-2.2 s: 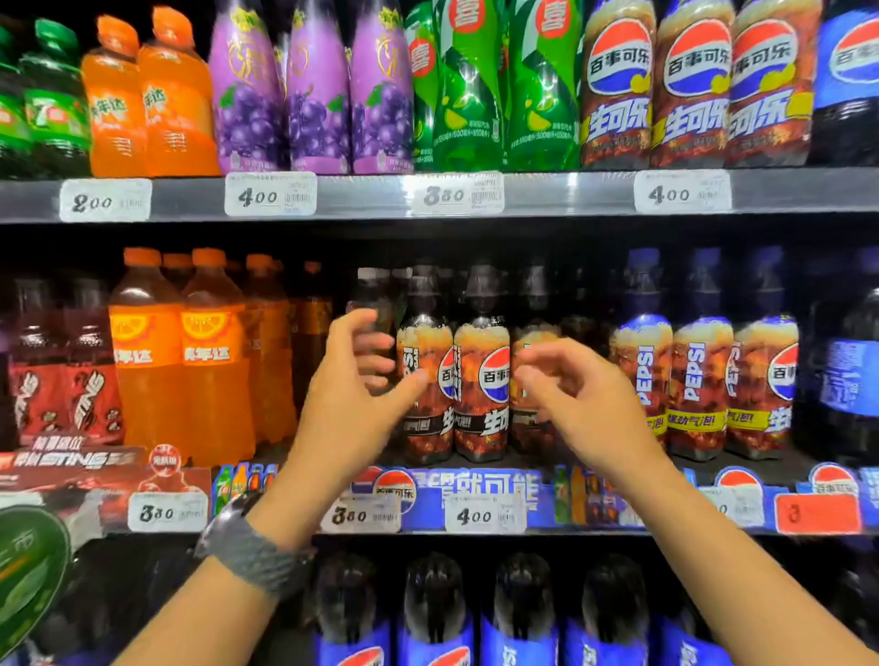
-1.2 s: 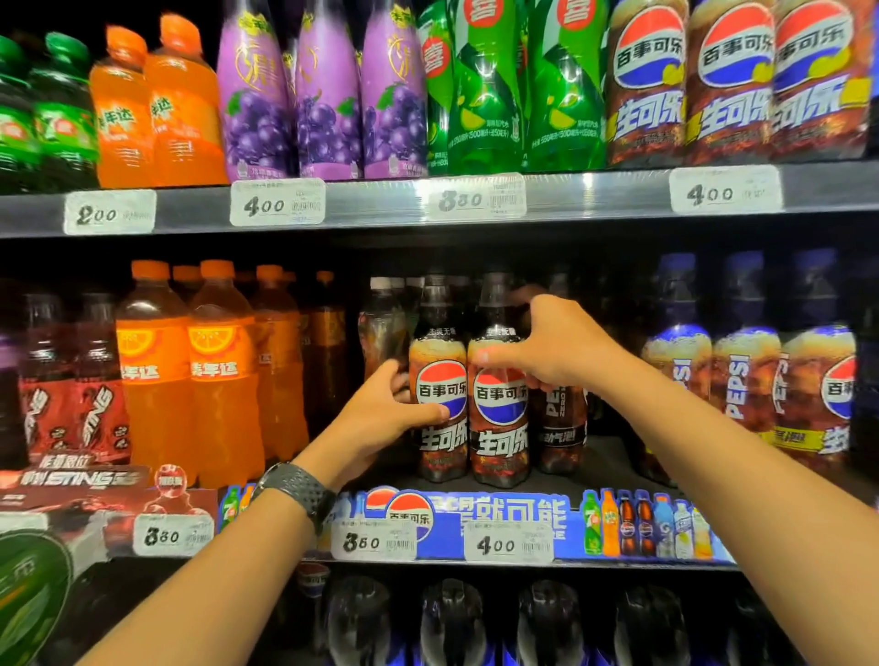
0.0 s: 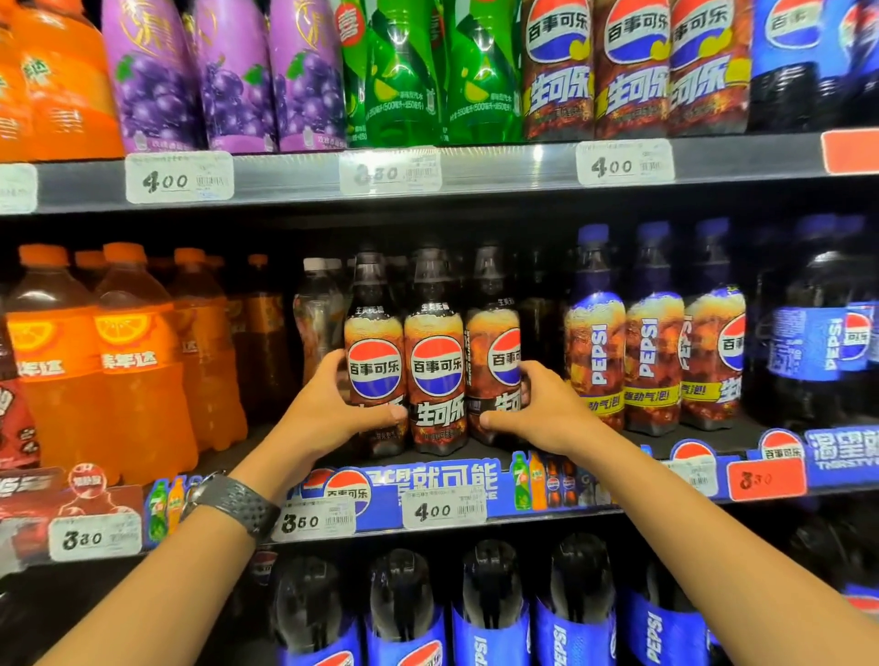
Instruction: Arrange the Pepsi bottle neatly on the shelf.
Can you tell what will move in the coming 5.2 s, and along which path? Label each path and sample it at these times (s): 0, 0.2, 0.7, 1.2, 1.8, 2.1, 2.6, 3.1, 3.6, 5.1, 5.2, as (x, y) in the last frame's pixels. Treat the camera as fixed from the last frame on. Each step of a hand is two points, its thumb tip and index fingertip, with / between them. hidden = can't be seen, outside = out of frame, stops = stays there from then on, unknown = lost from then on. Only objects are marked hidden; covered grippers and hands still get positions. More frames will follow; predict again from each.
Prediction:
black-capped Pepsi bottle with cola-print label: (374, 365) (374, 363) (362, 362) (359, 350) stops
black-capped Pepsi bottle with cola-print label: (494, 354) (494, 356) (481, 354) (479, 344) stops
blue-capped Pepsi bottle with cola-print label: (595, 343) (595, 343) (595, 343) (595, 343) (587, 339) (573, 341) (565, 346) (560, 346) (560, 344) (580, 347) (580, 347)
blue-capped Pepsi bottle with cola-print label: (654, 339) (654, 339) (654, 339) (654, 339) (650, 335) (661, 336) (637, 340) (623, 342) stops
blue-capped Pepsi bottle with cola-print label: (713, 335) (713, 335) (713, 335) (713, 335) (713, 335) (713, 335) (713, 335) (713, 335) (713, 334) (765, 355) (765, 355)
left hand: (406, 413)/(366, 354) (441, 411)/(366, 334) (432, 408)/(351, 333) (447, 353)/(419, 319) (640, 407)/(556, 344) (618, 406)/(562, 346) (605, 411)/(562, 356) (601, 413)/(547, 353) (605, 410)/(557, 357) (527, 234)/(538, 213) (519, 189)/(529, 168)
right hand: (480, 419)/(501, 371) (484, 419)/(505, 373) (465, 419)/(493, 373) (582, 364)/(588, 352) (667, 414)/(664, 381) (674, 410)/(681, 394) (657, 411)/(655, 384) (625, 410)/(641, 380) (693, 398)/(724, 349) (655, 215)/(647, 213) (650, 164)/(644, 170)

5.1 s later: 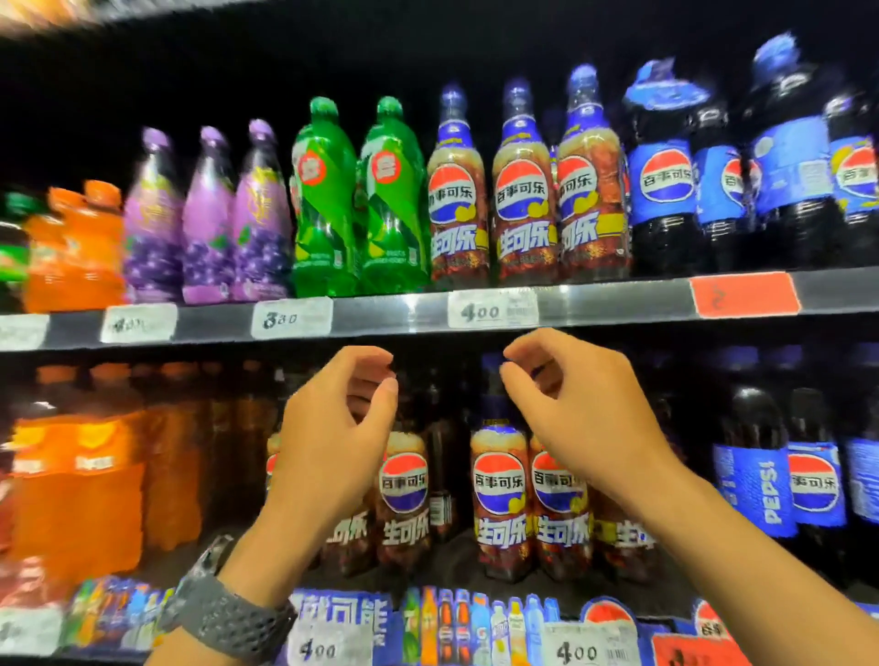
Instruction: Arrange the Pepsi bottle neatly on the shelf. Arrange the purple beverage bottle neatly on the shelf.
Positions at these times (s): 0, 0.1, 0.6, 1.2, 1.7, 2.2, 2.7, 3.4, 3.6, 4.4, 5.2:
purple grape drink bottle: (152, 227) (152, 227) (152, 227) (149, 228) (157, 232) (198, 246) (203, 243) (184, 215) stops
purple grape drink bottle: (209, 224) (209, 224) (209, 224) (209, 224) (209, 224) (209, 224) (209, 224) (217, 237) (216, 236) (215, 234) (205, 198)
purple grape drink bottle: (261, 220) (261, 220) (261, 220) (259, 222) (261, 228) (290, 237) (285, 234) (276, 233) (283, 233) (271, 231) (266, 234)
left hand: (390, 381)/(397, 364) (368, 347)/(373, 332) (233, 278)/(207, 250) (177, 281)/(117, 230) (155, 258)/(117, 209) (187, 185)/(157, 146) (179, 179)/(155, 124) (236, 180)/(216, 113) (235, 176)/(216, 108) (226, 183)/(222, 112) (268, 203)/(256, 128)
right hand: (505, 366)/(502, 363) (478, 328)/(478, 331) (332, 255)/(373, 224) (199, 279)/(243, 200) (226, 271)/(252, 210) (220, 186)/(264, 154) (224, 184)/(266, 165) (235, 175)/(259, 174) (243, 173)/(275, 151) (251, 201)/(265, 188) (309, 128)/(303, 112)

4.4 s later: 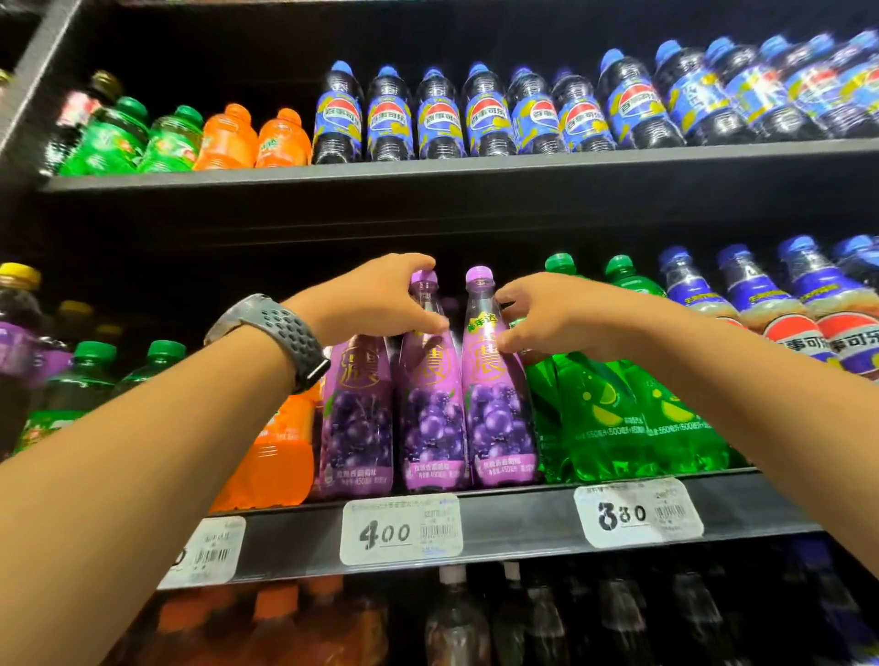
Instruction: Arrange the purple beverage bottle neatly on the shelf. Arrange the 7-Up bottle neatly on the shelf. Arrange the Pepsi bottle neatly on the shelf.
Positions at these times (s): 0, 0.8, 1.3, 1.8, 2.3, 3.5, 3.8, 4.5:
purple grape drink bottle: (431, 384) (431, 343) (431, 343) (431, 343) (431, 343) hidden hidden hidden
green 7-Up bottle: (591, 384) (591, 384) (591, 384) (581, 369) (567, 368) (484, 341) stops
green 7-Up bottle: (662, 384) (662, 384) (662, 384) (680, 368) (706, 366) outside stops
left hand: (448, 326)/(432, 255) (522, 350)/(496, 271) (593, 282)/(535, 238) (608, 298)/(567, 263) (609, 312)/(575, 262) (826, 260)/(781, 240) (870, 282)/(799, 262) outside/(820, 279)
right hand: (497, 346)/(495, 332) (606, 274)/(583, 258) (637, 283)/(652, 262) (632, 312)/(645, 300) (628, 301)/(647, 285) outside outside outside

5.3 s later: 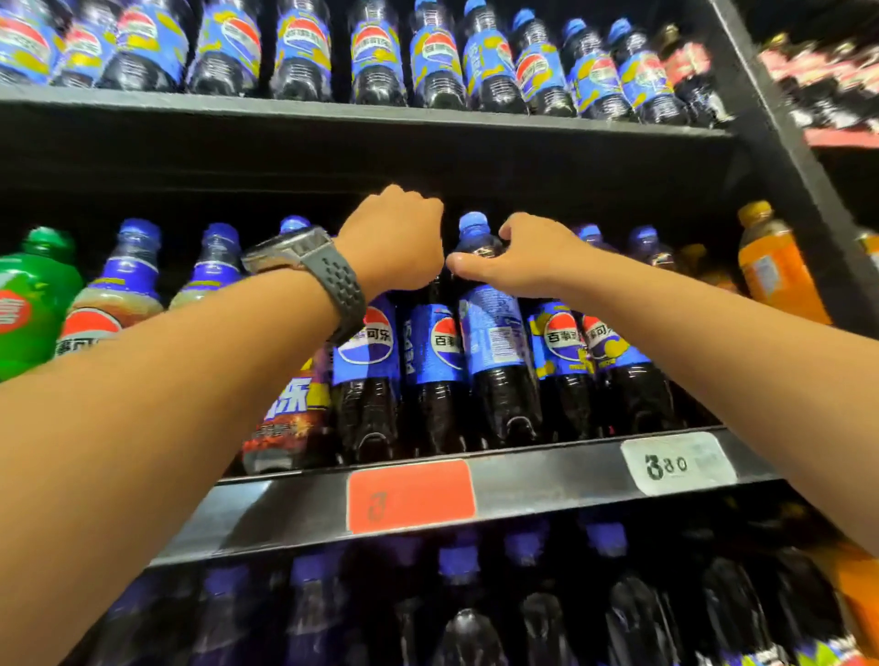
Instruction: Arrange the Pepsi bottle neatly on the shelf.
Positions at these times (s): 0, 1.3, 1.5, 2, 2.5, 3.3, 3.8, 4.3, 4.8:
lemon Pepsi bottle with blue and yellow label: (560, 341) (560, 341) (560, 341) (560, 341) (558, 340) (551, 335) (556, 328) (556, 329) (574, 355)
lemon Pepsi bottle with blue and yellow label: (655, 257) (655, 257) (655, 257) (655, 257) (655, 257) (655, 257) (655, 257) (691, 328) (687, 326)
left hand: (438, 237)/(430, 214) (434, 220)/(415, 229) (434, 215)/(425, 227) (450, 217)/(440, 217) (572, 237)/(527, 230) (553, 225)/(521, 221) (558, 216)/(527, 224) (566, 217)/(535, 220) (644, 252)/(600, 208)
right hand: (448, 262)/(499, 254) (475, 262)/(481, 214) (483, 266)/(482, 219) (561, 217)/(558, 217) (575, 262)/(593, 228) (579, 284)/(591, 216) (596, 274)/(599, 233) (662, 225)/(661, 224) (654, 261)/(659, 246)

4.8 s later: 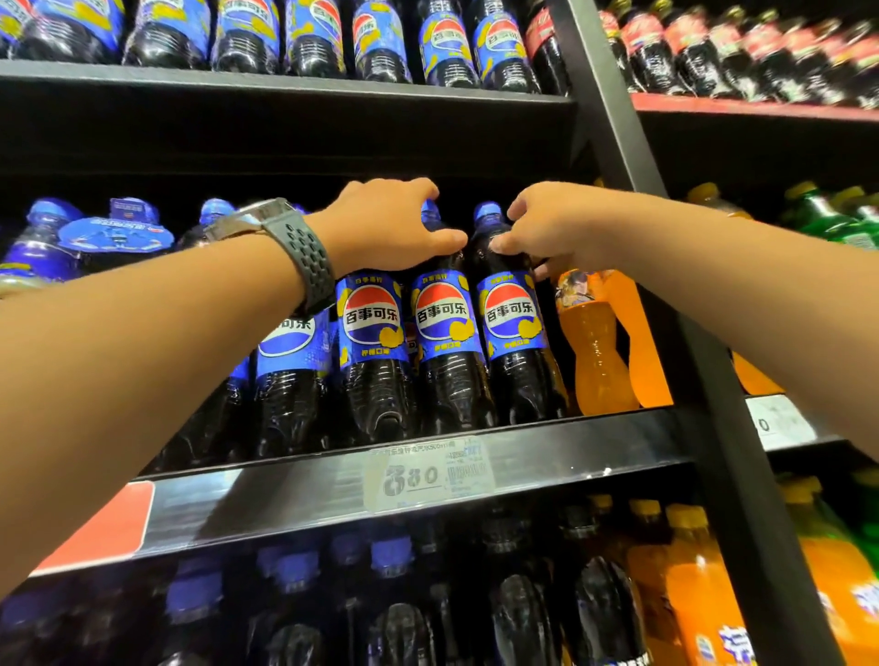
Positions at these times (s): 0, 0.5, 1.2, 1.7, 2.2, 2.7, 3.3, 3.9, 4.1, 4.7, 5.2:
lemon Pepsi bottle with blue and yellow label: (511, 313) (508, 315) (516, 341) stops
lime Pepsi bottle with black and green label: (611, 625) (611, 625) (611, 625) (611, 625) outside outside outside stops
left hand: (467, 232)/(435, 185) (470, 232)/(436, 180) (487, 285)/(460, 246) outside outside outside outside outside outside outside outside
right hand: (485, 242)/(503, 226) (483, 268)/(492, 255) (532, 301)/(547, 248) outside outside outside outside outside outside outside outside

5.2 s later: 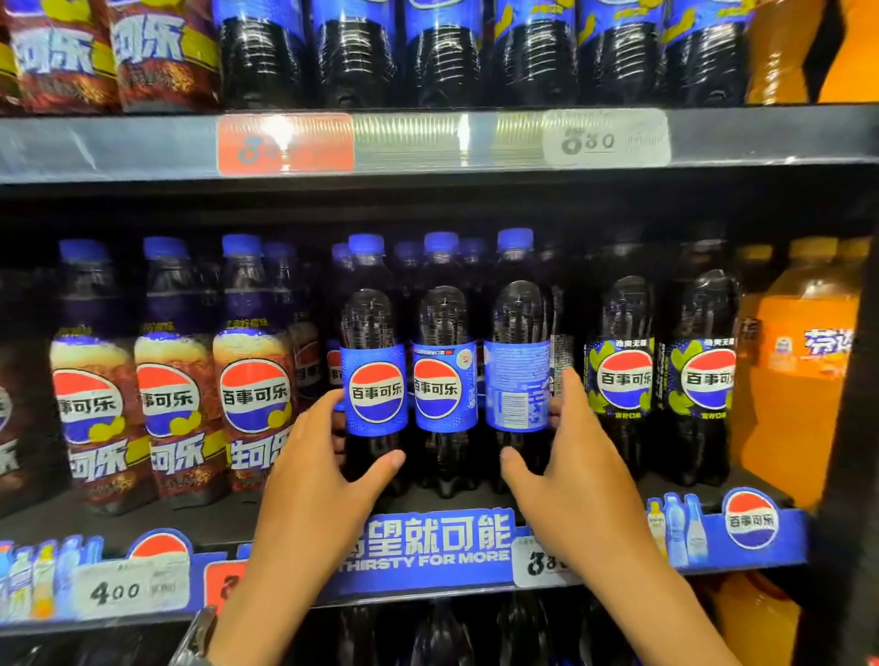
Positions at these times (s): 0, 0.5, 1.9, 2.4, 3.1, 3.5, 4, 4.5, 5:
blue-label Pepsi bottle: (375, 390) (374, 390) (357, 248) (357, 248) (370, 391) stops
left hand: (402, 454)/(358, 391) (402, 455)/(353, 391) (472, 299)/(439, 219) (475, 288)/(458, 223) (403, 469)/(368, 408) (391, 462)/(349, 391) (291, 455)/(229, 426) (337, 520)/(316, 480) outside
right hand: (498, 447)/(556, 360) (494, 453)/(546, 377) (487, 448)/(541, 371) (491, 454)/(533, 376) (490, 459)/(519, 387) (492, 459)/(516, 384) (444, 456)/(487, 385) (581, 566)/(574, 549) outside

